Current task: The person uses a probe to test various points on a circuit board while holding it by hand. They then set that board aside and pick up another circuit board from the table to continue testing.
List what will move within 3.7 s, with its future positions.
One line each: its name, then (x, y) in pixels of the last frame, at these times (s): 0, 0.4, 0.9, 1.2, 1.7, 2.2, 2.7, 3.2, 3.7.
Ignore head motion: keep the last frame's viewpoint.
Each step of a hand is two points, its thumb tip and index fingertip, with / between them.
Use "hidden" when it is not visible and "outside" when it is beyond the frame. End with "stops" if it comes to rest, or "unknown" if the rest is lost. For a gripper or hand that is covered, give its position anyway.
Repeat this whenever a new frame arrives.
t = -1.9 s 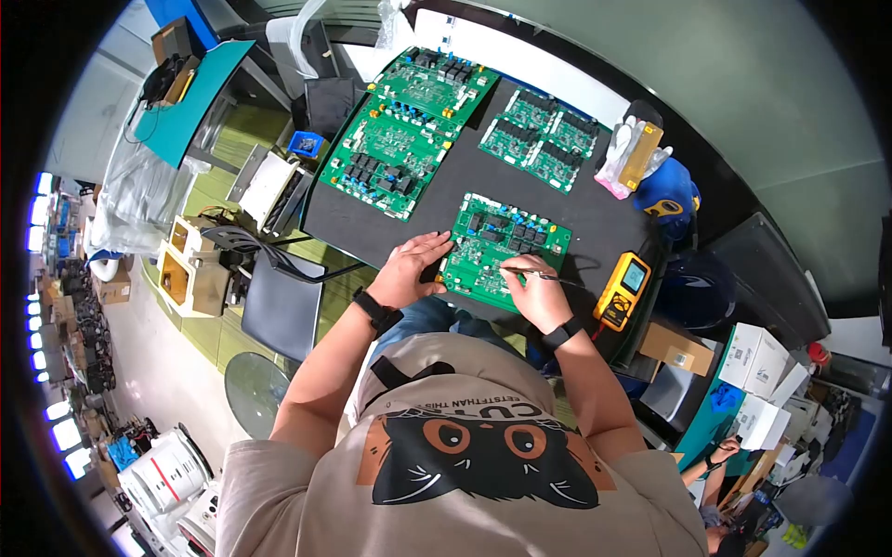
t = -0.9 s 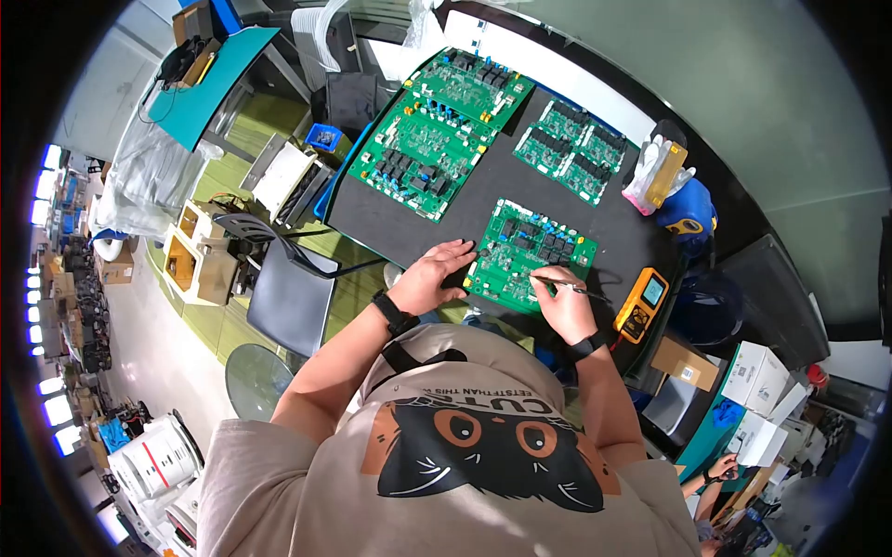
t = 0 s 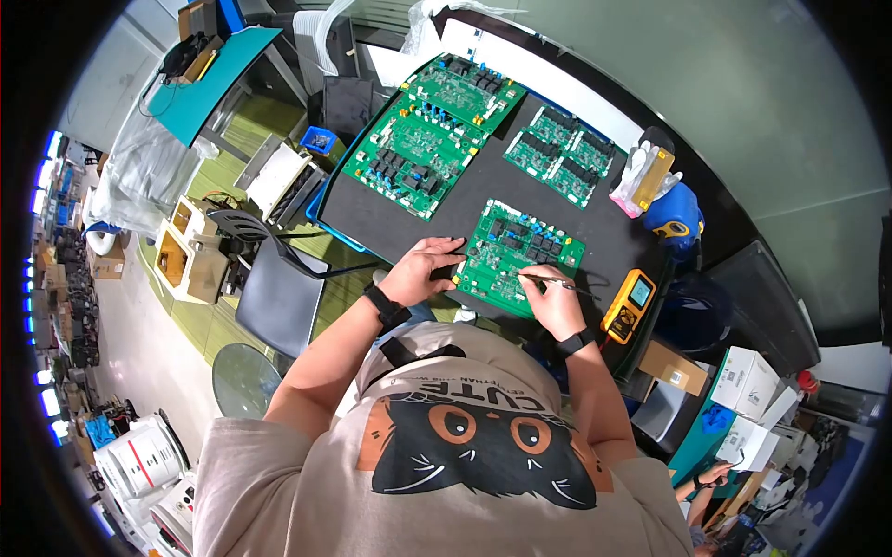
thin black test probe: (555, 281) (555, 282) (556, 282) (558, 284) (560, 285) (556, 283) (556, 284) (555, 287) (520, 273)
right hand: (524, 278)/(525, 273) (524, 279)/(525, 273) (524, 278)/(524, 272) (526, 279)/(526, 274) (527, 280)/(527, 274) (524, 279)/(525, 277) (524, 281)/(525, 278) (522, 281)/(523, 278) (485, 272)/(486, 266)

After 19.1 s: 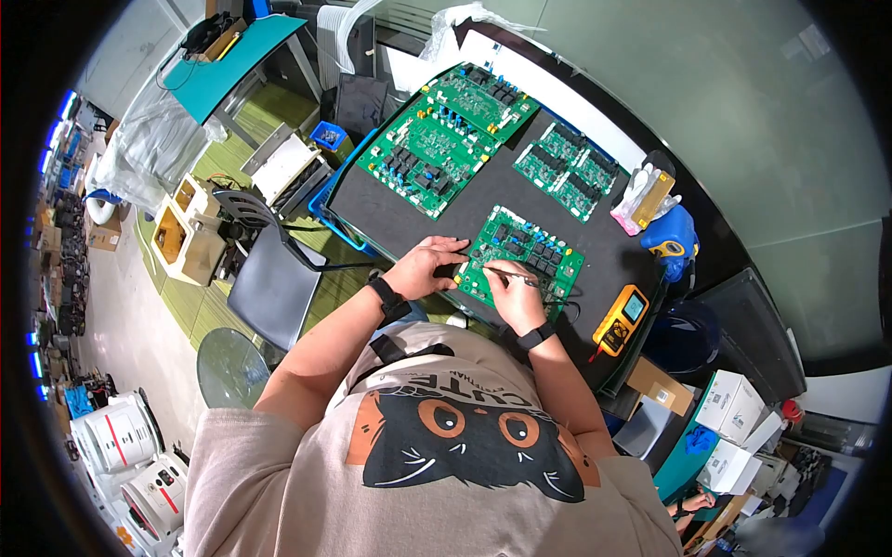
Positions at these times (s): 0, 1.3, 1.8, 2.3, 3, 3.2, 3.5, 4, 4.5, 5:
green circuit board with black relays: (517, 265) (517, 265) (517, 265) (517, 265) (517, 265) (517, 265) (521, 266) (531, 262) (539, 264) (537, 271)
thin black test probe: (521, 276) (522, 276) (521, 276) (521, 277) (508, 304) (516, 315) (536, 326) (563, 320) (578, 317) (587, 301)
left hand: (449, 290)/(468, 258) (449, 290)/(468, 258) (449, 290)/(467, 259) (448, 290)/(468, 257) (440, 281)/(467, 261) (445, 278)/(467, 258) (449, 279)/(468, 258) (491, 238)/(512, 213) (508, 252)/(516, 226) (497, 288)/(512, 248)
right hand: (488, 272)/(488, 268) (487, 271)/(489, 266) (488, 271)/(489, 267) (489, 269)/(489, 264) (483, 281)/(489, 276) (496, 288)/(504, 288) (518, 302)/(523, 302) (543, 302)/(546, 298) (556, 300)/(557, 294) (563, 285)/(564, 279)

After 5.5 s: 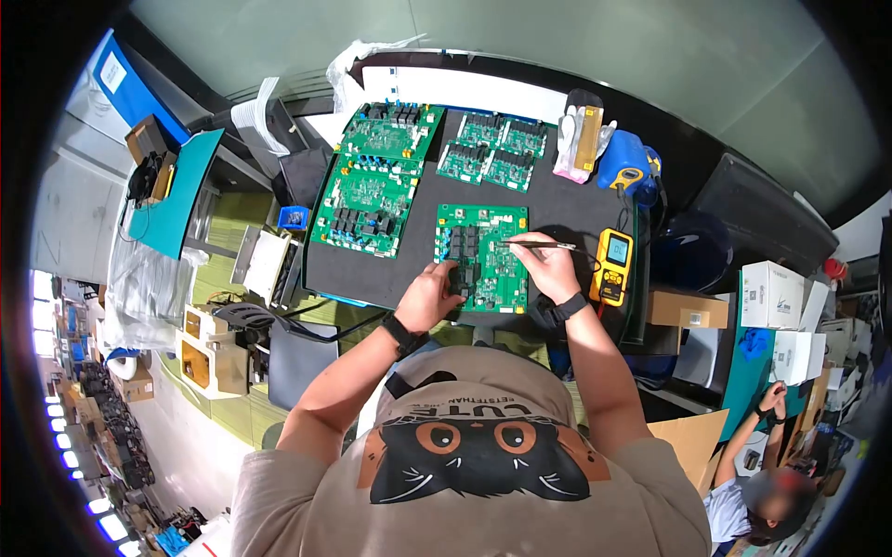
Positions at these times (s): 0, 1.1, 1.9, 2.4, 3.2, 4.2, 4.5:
thin black test probe: (544, 245) (555, 298) (554, 299) (553, 298) (551, 299) (546, 296) (546, 294)
left hand: (458, 304)/(455, 266) (450, 299)/(448, 263) (437, 301)/(437, 261) stops
right hand: (514, 248)/(511, 240) (527, 303)/(524, 297) (524, 303)/(524, 298) (524, 304)/(522, 298) (521, 303)/(519, 298) stops

